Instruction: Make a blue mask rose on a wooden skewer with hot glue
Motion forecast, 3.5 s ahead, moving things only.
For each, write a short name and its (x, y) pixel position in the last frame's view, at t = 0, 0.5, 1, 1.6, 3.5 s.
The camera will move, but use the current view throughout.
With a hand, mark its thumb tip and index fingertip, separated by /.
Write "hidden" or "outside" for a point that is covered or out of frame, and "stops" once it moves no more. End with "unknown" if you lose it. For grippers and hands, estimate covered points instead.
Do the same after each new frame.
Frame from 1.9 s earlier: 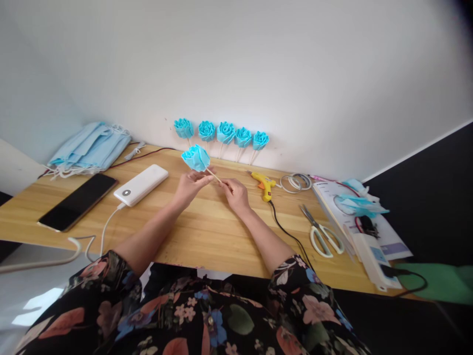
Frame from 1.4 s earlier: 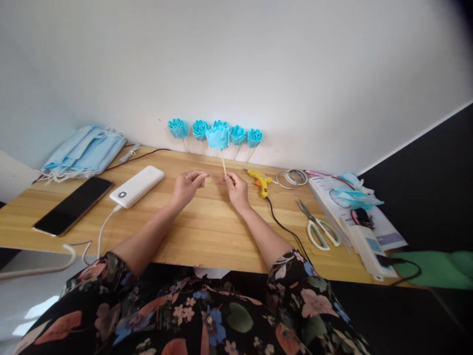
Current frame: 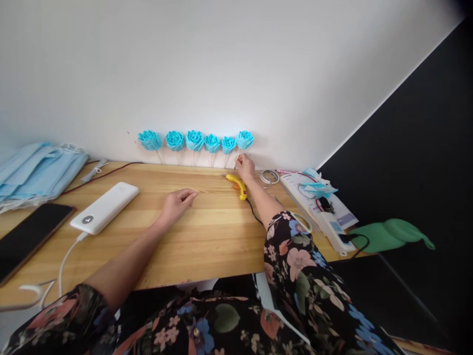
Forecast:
right hand: (237, 160)/(236, 159) (237, 160)/(237, 161) (238, 156)/(238, 159) (237, 158)/(237, 160) (196, 207)/(201, 211)

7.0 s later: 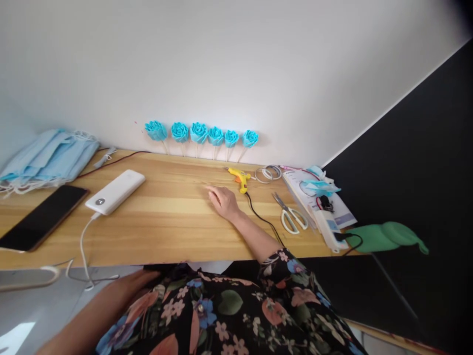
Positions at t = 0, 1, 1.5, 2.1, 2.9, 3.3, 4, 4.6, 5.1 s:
left hand: (151, 280)/(163, 273) (228, 181)/(232, 184) (229, 182)/(232, 186) (229, 182)/(232, 186) (230, 183)/(228, 189) stops
right hand: (209, 193)/(203, 187) (261, 131)/(256, 131) (250, 123)/(248, 134) (255, 115)/(251, 125) (274, 98)/(259, 112) (273, 134)/(269, 133) (247, 144)/(256, 137) (246, 146)/(254, 142) (252, 140)/(250, 140)

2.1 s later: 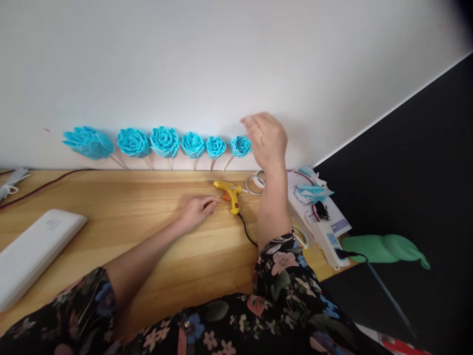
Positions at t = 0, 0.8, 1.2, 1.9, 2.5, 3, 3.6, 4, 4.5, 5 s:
left hand: (215, 202)/(219, 203) (217, 203)/(215, 209) (218, 201)/(211, 211) stops
right hand: (247, 117)/(240, 127) (297, 98)/(260, 119) (269, 138)/(261, 135) (234, 149)/(244, 139) (233, 152)/(243, 144) (242, 147)/(239, 145) (283, 130)/(268, 134) (220, 149)/(223, 166) (246, 139)/(242, 127) (246, 137)/(244, 139)

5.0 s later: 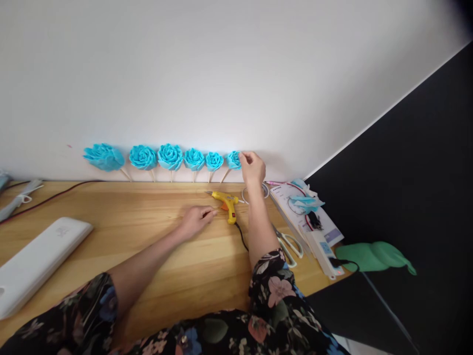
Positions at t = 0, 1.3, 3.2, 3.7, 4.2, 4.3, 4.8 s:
right hand: (242, 153)/(240, 155) (197, 157)/(194, 154) (115, 149)/(118, 154) (100, 145)/(106, 150) (207, 189)/(209, 200) (222, 198)/(221, 208) (313, 207)/(311, 192)

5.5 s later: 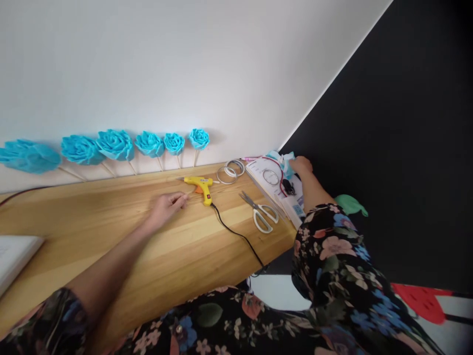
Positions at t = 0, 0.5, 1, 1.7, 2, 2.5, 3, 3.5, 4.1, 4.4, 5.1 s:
bunch of blue and white mask scraps: (287, 164) (284, 149) (286, 150) (289, 152) (293, 149) (300, 141) (150, 247) (135, 269) (129, 283) stops
thin white tape ring: (271, 177) (271, 177) (271, 177) (271, 177) (271, 177) (271, 177) (271, 177) (271, 177) (271, 177) (270, 177) (235, 205)
left hand: (188, 196)/(183, 207) (188, 196)/(182, 208) (188, 196)/(182, 209) (187, 197)/(182, 208) (188, 196)/(182, 208) (187, 195)/(183, 206) (162, 205)/(167, 202) (146, 275)/(153, 255) (127, 240)/(136, 222) (118, 231)/(125, 223) (121, 236)/(128, 229)
right hand: (290, 160)/(295, 163) (286, 153)/(288, 152) unknown

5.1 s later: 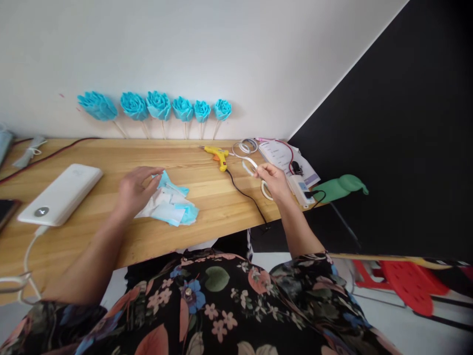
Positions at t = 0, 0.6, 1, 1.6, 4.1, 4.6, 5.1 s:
thin white tape ring: (250, 167) (282, 152) stops
left hand: (161, 175)/(164, 174) (163, 177)/(165, 177) (161, 177)/(164, 176) (161, 177)/(166, 177) (160, 176)/(166, 176) (160, 176)/(165, 175) (160, 165)/(161, 163)
right hand: (257, 166)/(257, 173) (278, 152)/(277, 148) (248, 158)/(243, 153) (246, 152)/(247, 150) (267, 159)/(272, 158) (270, 163)/(272, 163) (271, 163)/(272, 163)

